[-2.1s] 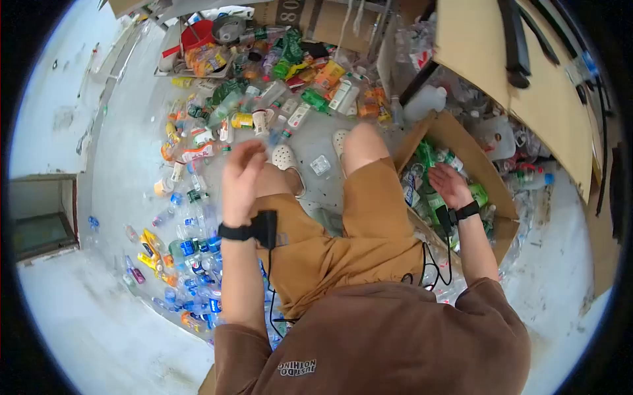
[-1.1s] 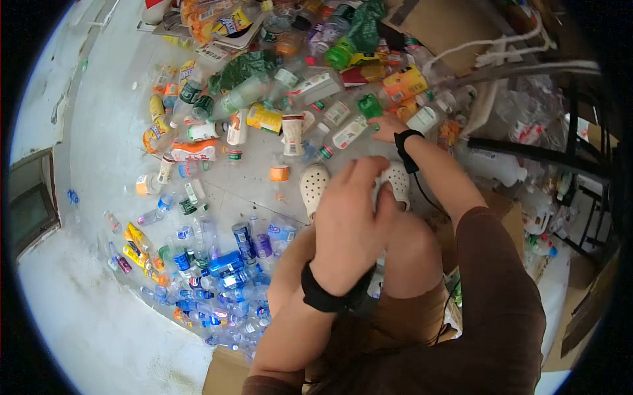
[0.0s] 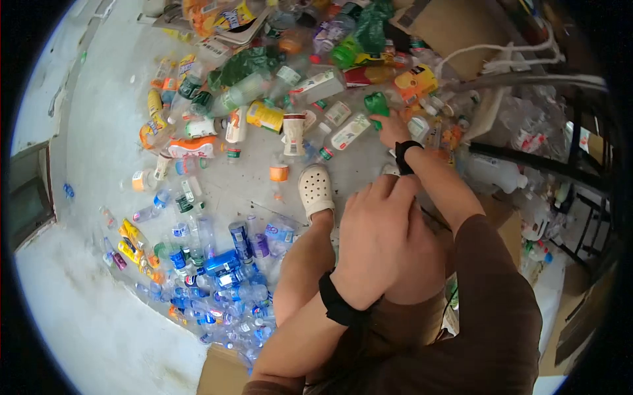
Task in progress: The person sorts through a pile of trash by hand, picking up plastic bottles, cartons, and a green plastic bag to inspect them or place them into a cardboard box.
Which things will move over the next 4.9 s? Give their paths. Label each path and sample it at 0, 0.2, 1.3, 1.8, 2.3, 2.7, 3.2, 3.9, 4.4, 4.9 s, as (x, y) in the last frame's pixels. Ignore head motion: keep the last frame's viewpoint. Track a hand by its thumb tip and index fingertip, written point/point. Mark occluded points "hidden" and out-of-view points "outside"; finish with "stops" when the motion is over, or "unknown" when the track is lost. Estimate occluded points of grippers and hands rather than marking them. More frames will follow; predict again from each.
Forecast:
green soda bottle: (377, 107) (402, 112) (472, 275) (479, 257) (466, 240) (466, 240) hidden hidden hidden hidden
clear square bottle with white label: (417, 127) (417, 127) (417, 127) (417, 127) (417, 127) (417, 127) (417, 127) (406, 138) (462, 176) (509, 296)
left hand: (409, 209)/(415, 186) (425, 217)/(431, 198) (237, 346)/(232, 337) (249, 352)/(244, 342) (252, 354)/(247, 344) (281, 366)/(279, 352) (403, 212)/(407, 195) (422, 215)/(423, 196) (429, 225)/(430, 206) (430, 337)/(441, 312)
right hand: (386, 129)/(372, 117) (408, 141)/(400, 118) (476, 298)/(483, 291) (480, 282)/(488, 269) (466, 267)/(479, 254) (486, 265)/(487, 256) (466, 209)/(462, 199) (410, 125)/(420, 128) (481, 175)/(473, 173) (511, 303)/(514, 283)

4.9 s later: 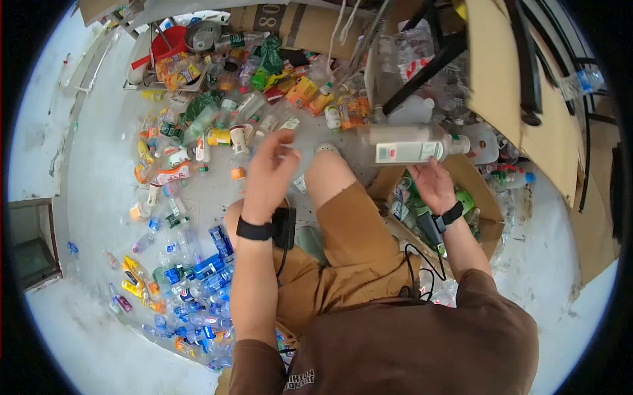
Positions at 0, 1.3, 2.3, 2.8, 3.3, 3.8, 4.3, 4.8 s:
clear square bottle with white label: (410, 145) (335, 233) (218, 195) (220, 183) stops
crumpled dark green plastic bottle: (271, 53) (271, 53) (271, 53) (271, 53) (271, 53) (270, 51) (275, 62) (294, 70)
left hand: (296, 154)/(293, 133) (300, 289)/(268, 257) (230, 212)/(207, 213) (226, 201)/(209, 193) (232, 96)/(227, 80) (264, 106)/(258, 93) (270, 107)/(263, 94) (265, 108)/(259, 96)
right hand: (431, 159)/(424, 146) (418, 259)/(383, 198) (362, 118)/(358, 116) (316, 95)/(318, 95) (259, 75)/(258, 66) (272, 74)/(264, 64) (279, 74)/(279, 64) (279, 83)/(283, 73)

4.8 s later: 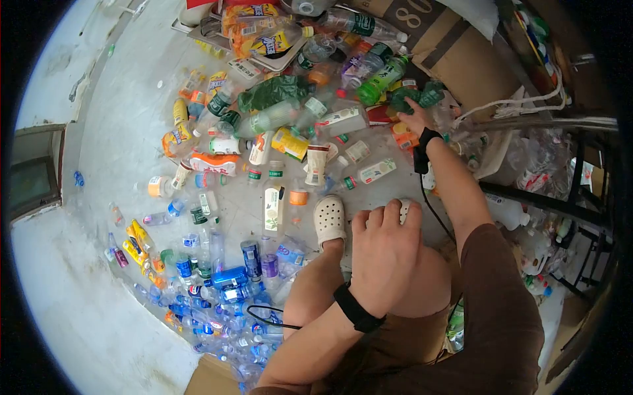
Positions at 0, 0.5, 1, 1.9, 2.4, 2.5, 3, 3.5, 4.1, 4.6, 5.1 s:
crumpled dark green plastic bottle: (415, 98) (417, 93) (417, 100) (401, 114) (394, 114) (394, 116) (456, 153) (489, 312) (466, 312) (453, 311) (457, 314)
left hand: (414, 233)/(414, 207) (416, 224)/(414, 198) (416, 219)/(413, 193) (431, 225)/(431, 205) (424, 215)/(425, 191) (427, 217)/(427, 192) (424, 226)/(422, 202) (347, 321)/(347, 292) (248, 360)/(243, 348) (255, 362)/(250, 351) (248, 360)/(244, 349)
right hand: (397, 114)/(404, 98) (414, 112)/(423, 98) (430, 101)/(440, 82) (425, 126)/(428, 103) (415, 120)/(415, 94) (418, 126)/(414, 99) (464, 180)/(482, 157) (481, 336)/(497, 325) (458, 330)/(479, 320) (449, 330)/(459, 316) (457, 331)/(466, 318)

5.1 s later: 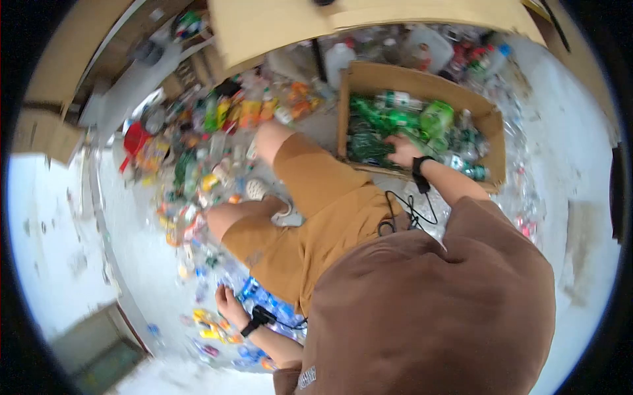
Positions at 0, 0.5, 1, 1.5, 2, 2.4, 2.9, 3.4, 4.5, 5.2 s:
bright green tea bottle: (211, 113) (211, 113) (211, 113) (211, 113) (211, 113) (211, 110) (211, 111) (189, 118) (309, 158) (462, 142)
left hand: (227, 290)/(223, 284) (231, 297)/(227, 292) (223, 288)/(219, 283) (176, 156)/(172, 146) (189, 131)/(186, 125) (179, 132)/(175, 126) (185, 132)/(180, 125) (180, 136)/(174, 131) (237, 209)/(221, 193) (207, 263)/(201, 254)
right hand: (390, 157)/(388, 141) (390, 146)/(385, 136) (350, 129)/(345, 121) (205, 130)/(203, 130) (208, 124)/(210, 124) (206, 122)/(215, 121) (204, 117)/(211, 118) (198, 115)/(200, 122) (360, 159)/(350, 126) (465, 151)/(461, 156)

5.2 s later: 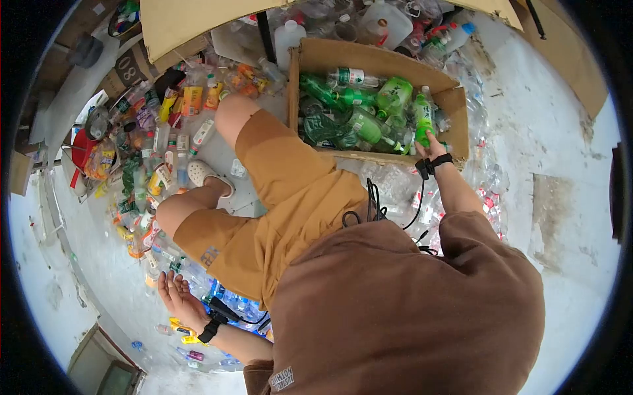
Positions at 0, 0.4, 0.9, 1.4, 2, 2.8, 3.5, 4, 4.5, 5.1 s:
clear water bottle with dark green label: (143, 105) (143, 105) (143, 105) (143, 105) (143, 105) (127, 119) (343, 79) (425, 111) (421, 102) (441, 112)
left hand: (168, 282)/(161, 273) (167, 284)/(161, 274) (142, 239)/(137, 228) (131, 160)/(132, 153) (133, 159)/(127, 152) (138, 155)/(133, 149) (143, 237)/(139, 226) (168, 278)/(163, 270) (166, 268)/(162, 259) (170, 274)/(165, 266)
right hand: (427, 129)/(422, 133) (420, 127)/(419, 129) (299, 101)/(293, 97) (147, 143)/(147, 145) (148, 123)/(154, 117) (149, 112)/(150, 110) (391, 121)/(384, 111) (420, 139)/(421, 131) (407, 125)/(410, 116) (427, 130)/(431, 132)

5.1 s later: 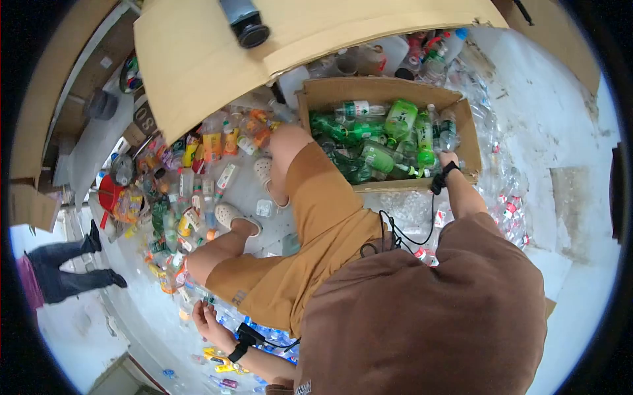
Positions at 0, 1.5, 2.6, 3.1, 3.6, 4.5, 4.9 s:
clear water bottle with dark green label: (146, 153) (146, 153) (158, 181) (327, 167) (445, 147) (442, 133) (442, 133)
left hand: (204, 309)/(200, 302) (161, 211)/(156, 204) (165, 207)/(162, 203) (201, 235)/(197, 225) (199, 289)/(195, 281) (205, 304)/(200, 296) (205, 295)/(198, 288)
right hand: (437, 150)/(441, 151) (174, 172)/(179, 169) (184, 179)/(188, 184) (363, 192)/(358, 187) (440, 165)/(444, 167) (370, 119)/(367, 99) (369, 116)/(378, 98)

